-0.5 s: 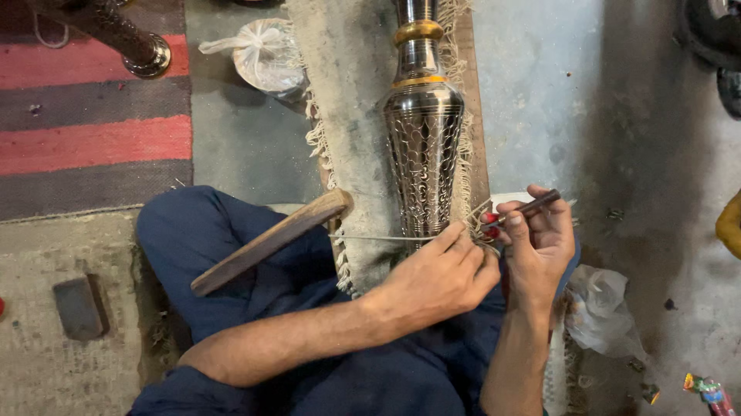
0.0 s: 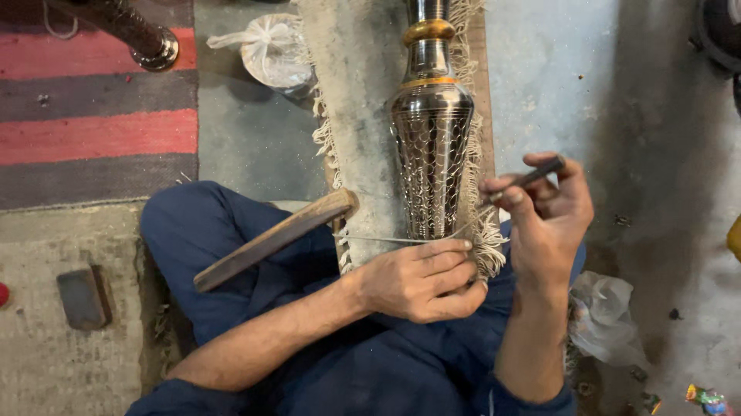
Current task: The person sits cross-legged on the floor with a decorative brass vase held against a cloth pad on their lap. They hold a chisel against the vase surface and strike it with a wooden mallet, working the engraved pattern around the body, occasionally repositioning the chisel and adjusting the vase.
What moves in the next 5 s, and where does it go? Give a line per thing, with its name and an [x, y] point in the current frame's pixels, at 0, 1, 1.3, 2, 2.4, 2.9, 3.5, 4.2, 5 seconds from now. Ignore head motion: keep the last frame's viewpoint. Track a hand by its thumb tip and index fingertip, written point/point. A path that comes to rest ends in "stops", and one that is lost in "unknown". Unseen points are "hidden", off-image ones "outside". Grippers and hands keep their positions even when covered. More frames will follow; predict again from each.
wooden mallet stick: [277, 239] [279, 207] [287, 190] [308, 183] [299, 177] [308, 176] [303, 163] [271, 158] [286, 220]
small dark metal chisel: [524, 180] [411, 155] [409, 151] [412, 154] [414, 155] [416, 156] [418, 158] [417, 143] [490, 146]
left hand: [467, 290]/[477, 286] [308, 253]/[292, 228] [302, 235]/[279, 193] [307, 215]/[280, 161] [300, 207]/[284, 152] [290, 204]/[296, 146] [287, 197]/[288, 141] [292, 204]/[245, 138] [283, 255]/[283, 206]
right hand: [509, 180]/[529, 159] [422, 179]/[403, 142] [422, 177]/[402, 137] [425, 178]/[400, 138] [428, 178]/[406, 143] [430, 179]/[408, 149] [432, 177]/[409, 147] [428, 167]/[411, 132] [480, 163]/[489, 141]

